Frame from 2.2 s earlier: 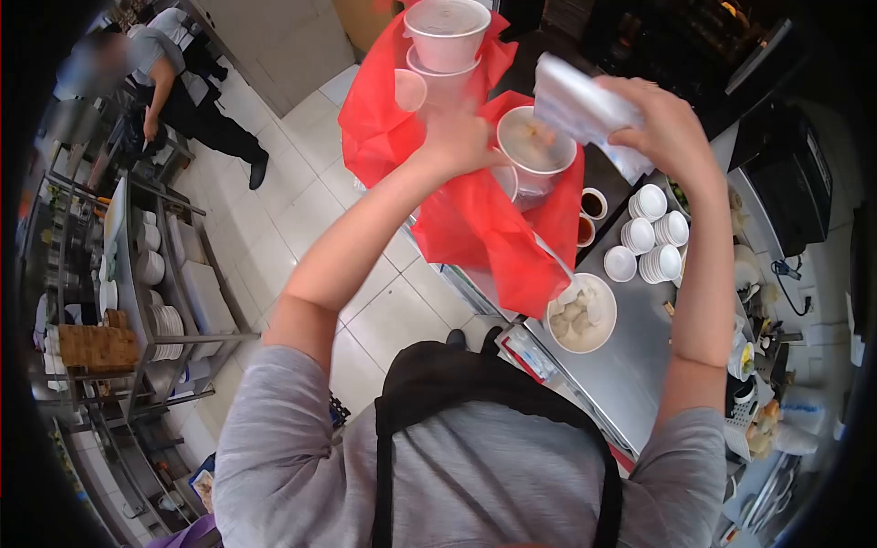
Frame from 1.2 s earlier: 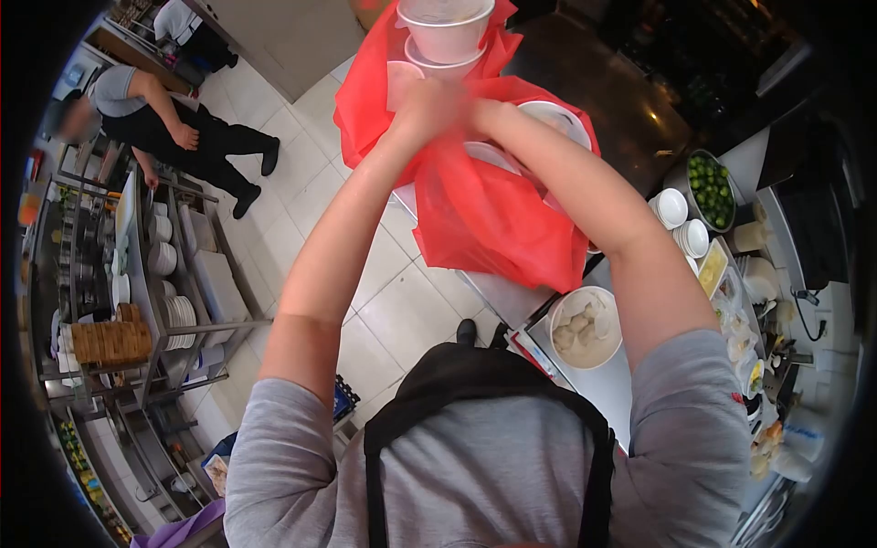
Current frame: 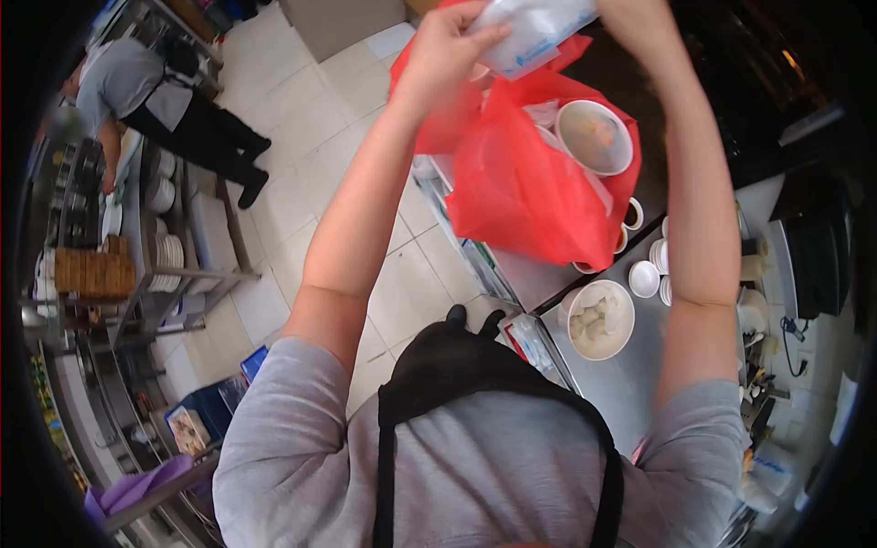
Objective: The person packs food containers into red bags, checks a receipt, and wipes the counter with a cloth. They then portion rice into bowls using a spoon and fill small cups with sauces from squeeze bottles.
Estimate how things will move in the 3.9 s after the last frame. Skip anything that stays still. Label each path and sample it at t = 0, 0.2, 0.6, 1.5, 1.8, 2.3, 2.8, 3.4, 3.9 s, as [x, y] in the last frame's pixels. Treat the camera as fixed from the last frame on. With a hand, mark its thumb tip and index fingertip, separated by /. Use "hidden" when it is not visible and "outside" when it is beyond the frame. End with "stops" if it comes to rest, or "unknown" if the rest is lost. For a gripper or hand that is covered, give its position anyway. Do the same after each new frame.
clear plastic packet with blue print: [532, 30] [338, 65] [406, 165] hidden hidden hidden hidden hidden hidden
white paper tub of dumplings: [598, 319] [598, 319] [598, 319] [598, 319] [598, 319] [598, 319] [603, 318] [659, 405] [653, 407]
left hand: [509, 39]/[506, 13] [328, 69]/[327, 51] [386, 162]/[387, 157] [361, 144]/[352, 147] [358, 124]/[341, 121] [475, 186]/[460, 161] [597, 306]/[578, 282] [677, 381]/[676, 371] [676, 391]/[675, 383]
right hand: outside outside [678, 207]/[682, 207] unknown

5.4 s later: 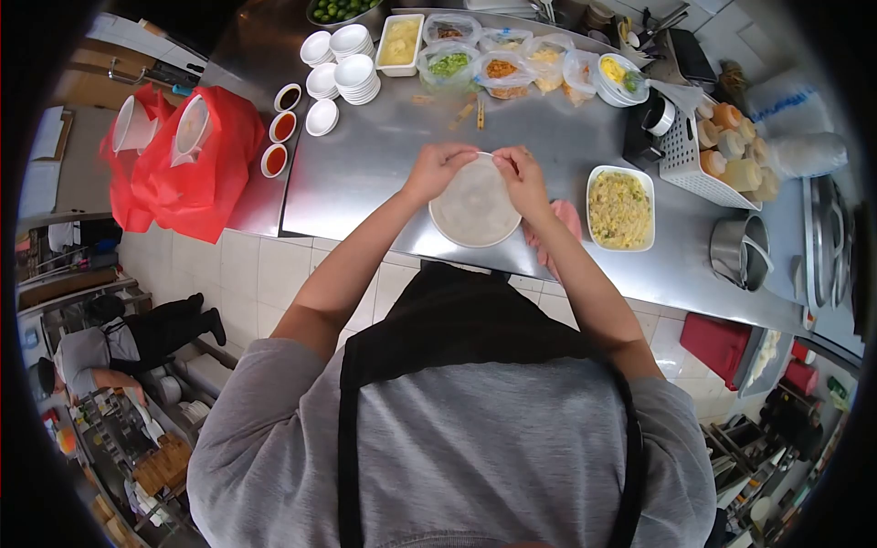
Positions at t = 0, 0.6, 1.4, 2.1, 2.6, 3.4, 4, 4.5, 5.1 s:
white paper tub of dumplings: [476, 203] [482, 239] [482, 238] [480, 237] [480, 236] [483, 242] [491, 208] [507, 186] [509, 185]
round clear plastic lid: [476, 200] [482, 237] [482, 236] [480, 235] [480, 233] [483, 239] [492, 207] [508, 185] [509, 183]
white dish of fried rice: [619, 208] [619, 208] [619, 208] [619, 208] [619, 208] [619, 208] [617, 205] [652, 234] [658, 236]
left hand: [473, 152]/[475, 150] [483, 196]/[483, 189] [486, 193]/[488, 190] [484, 192]/[489, 184] [483, 191]/[487, 187] [489, 190]/[492, 186] [476, 158]/[475, 154] [499, 138]/[502, 129] [655, 142]/[653, 156]
right hand: [501, 157]/[497, 155] [510, 200]/[510, 194] [504, 199]/[504, 195] [502, 198]/[507, 194] [501, 198]/[504, 193] [509, 193]/[510, 188] [661, 235]/[663, 226] [689, 258]/[690, 250] [678, 216]/[665, 211]

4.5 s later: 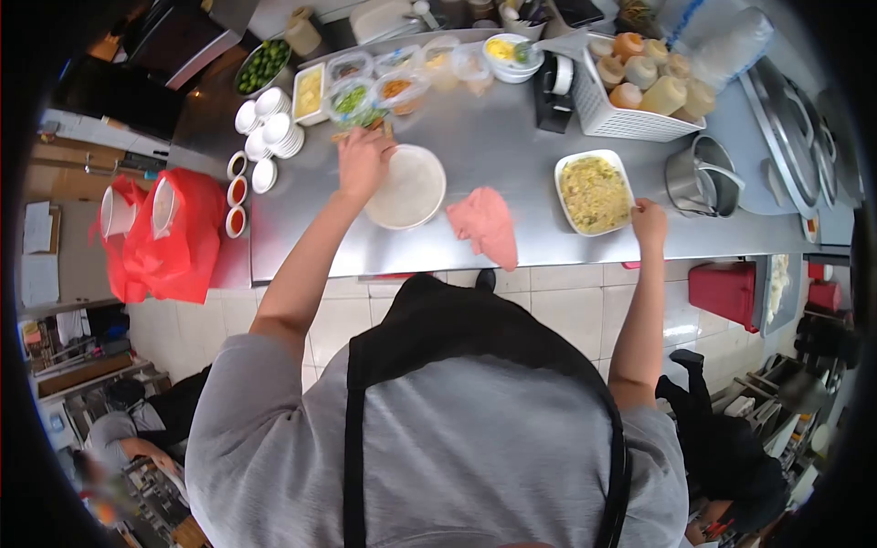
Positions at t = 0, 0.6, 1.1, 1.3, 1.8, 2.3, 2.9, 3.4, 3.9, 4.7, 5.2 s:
white paper tub of dumplings: [404, 188] [405, 185] [405, 185] [405, 185] [399, 194] [403, 186] [403, 186] [403, 186] [403, 194] [392, 191] [116, 205]
round clear plastic lid: [404, 186] [405, 184] [405, 184] [405, 184] [398, 191] [403, 185] [403, 185] [403, 185] [403, 192] [391, 187] [108, 201]
strip of clear tape: hidden hidden [515, 220] [415, 212] [399, 189] hidden hidden hidden hidden hidden hidden
strip of clear tape: hidden hidden hidden hidden hidden hidden [571, 185] [442, 194] [400, 192] hidden hidden
left hand: [393, 148]/[393, 139] [555, 100]/[562, 114] [473, 88]/[470, 88] [369, 126]/[367, 127] [370, 180]/[371, 174] [416, 110]/[412, 102] [564, 108]/[569, 113] [398, 95]/[399, 97] [389, 161]/[394, 163] [151, 213]/[154, 210] [115, 269]/[115, 270]
right hand: [638, 203]/[639, 195] [590, 158]/[579, 159] [520, 242]/[517, 244] [436, 238]/[444, 235] [447, 190]/[441, 178] [564, 112]/[566, 107] [574, 242]/[572, 241] [467, 253]/[470, 255] [428, 215]/[439, 210] [425, 172]/[421, 162] [124, 180]/[129, 165]

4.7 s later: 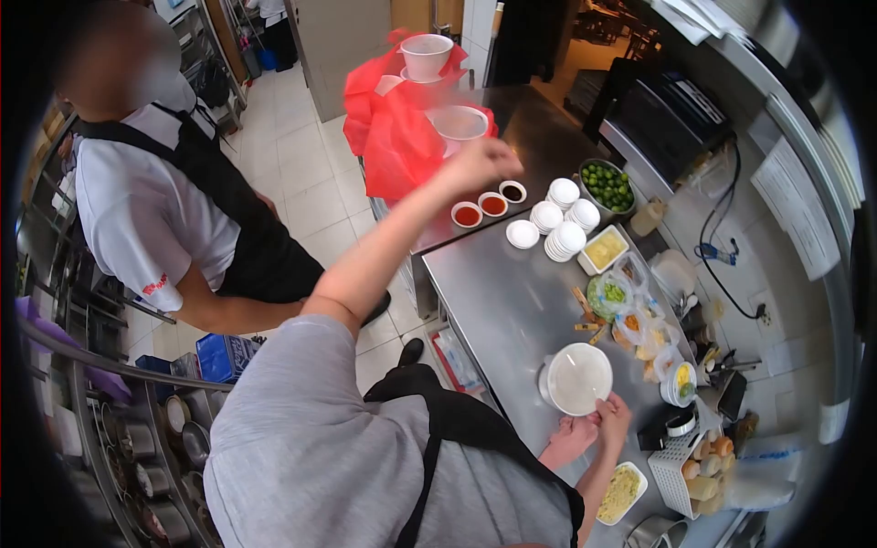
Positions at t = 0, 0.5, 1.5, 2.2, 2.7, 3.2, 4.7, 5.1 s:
white paper tub of dumplings: [574, 378] [497, 96] [382, 90] stops
round clear plastic lid: [580, 378] [510, 92] [372, 60] stops
red bag of stacked tubs: [393, 85] [404, 71] [357, 71] stops
left hand: [514, 164]/[515, 164] [376, 74]/[374, 72] [389, 93]/[389, 92] [386, 106]/[389, 104] [383, 106]/[389, 108] stops
right hand: [600, 396]/[602, 387] [539, 116]/[544, 111] [405, 106]/[409, 102] [407, 99]/[409, 99] [406, 106]/[409, 106] stops

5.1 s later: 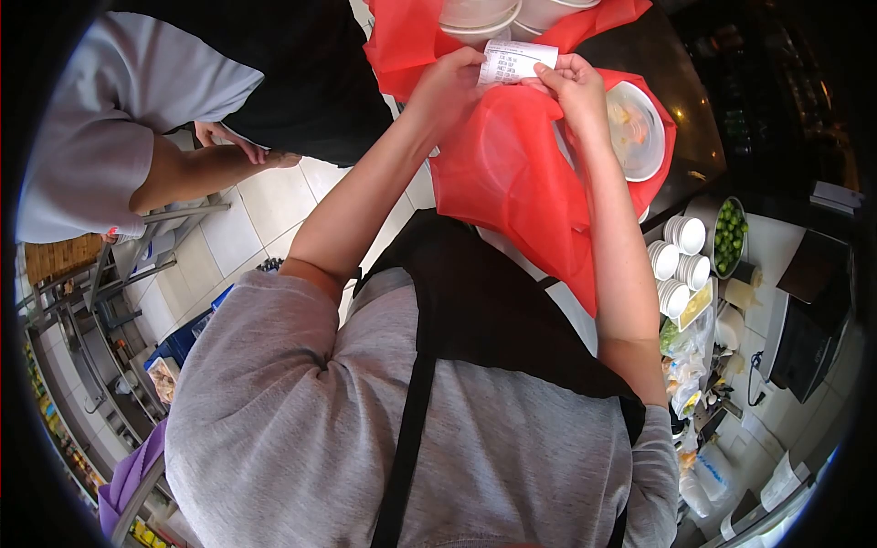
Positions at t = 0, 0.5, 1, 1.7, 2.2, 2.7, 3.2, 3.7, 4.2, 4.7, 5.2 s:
white paper tub of dumplings: [480, 10] [480, 10] [480, 10] [480, 10] [480, 10] outside outside outside outside stops
red bag of stacked tubs: [470, 27] [470, 27] [470, 27] [470, 27] [487, 11] outside outside [616, 21] [654, 17] stops
red bag of food containers: [541, 171] [541, 171] [541, 171] [541, 171] [541, 171] [541, 171] [541, 171] [541, 171] [541, 171] [580, 176] [617, 211]
curled paper receipt: [518, 63] [519, 62] [520, 61] [520, 58] [522, 77] [491, 51] [506, 32] [545, 6] [570, 3] stops
printed paper receipt: hidden hidden hidden hidden hidden [589, 208] [589, 208] [589, 208] [589, 210] [593, 208] [615, 265]
left hand: [486, 50]/[501, 52] [486, 66]/[495, 62] [486, 67]/[493, 63] [482, 66]/[491, 60] [422, 104]/[433, 92] [430, 2]/outside outside outside outside [576, 276]/[584, 255] [585, 303]/[577, 289]
right hand: [538, 63]/[542, 62] [539, 62]/[542, 62] [539, 60]/[543, 60] [542, 56]/[545, 54] [554, 66]/[545, 63] [586, 63]/[587, 48] [694, 156]/[692, 146] [674, 190]/[671, 181] [623, 215]/[634, 212] [619, 226]/[635, 207] [650, 284]/[656, 277]

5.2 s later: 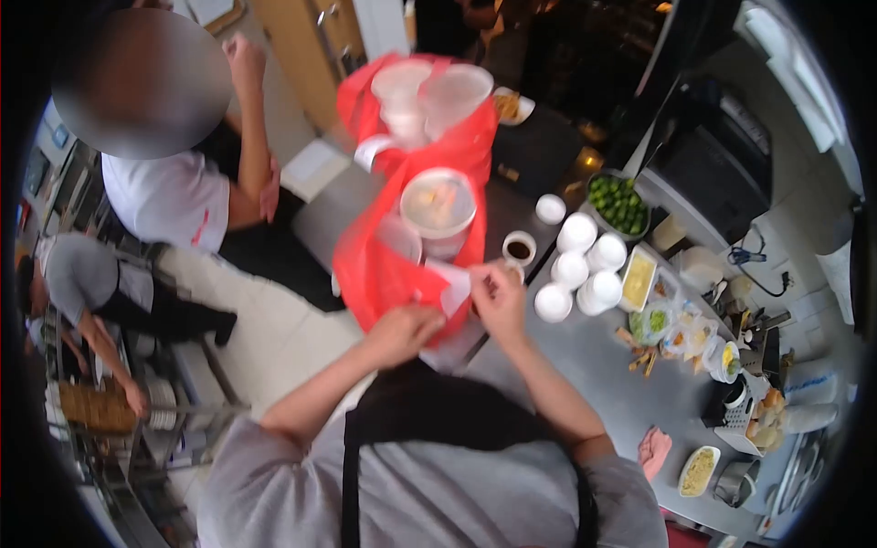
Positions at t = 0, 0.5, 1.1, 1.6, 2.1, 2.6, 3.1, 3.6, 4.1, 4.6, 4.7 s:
red bag of food containers: [408, 249] [393, 279] stops
printed paper receipt: [452, 286] [431, 322] [432, 319] [433, 319] [434, 321] [441, 323] [438, 326] stops
left hand: [439, 323]/[437, 320] [413, 314]/[423, 315] [405, 336]/[410, 334] [407, 333]/[411, 333] [404, 327]/[412, 328] [414, 346]/[422, 340] [414, 339]/[417, 339] [409, 331]/[416, 337] stops
right hand: [477, 277]/[475, 269] [457, 348]/[453, 341] [448, 338]/[451, 327] [449, 338]/[452, 327] [450, 339]/[452, 329] [458, 339]/[463, 326] [455, 344]/[457, 332] stops

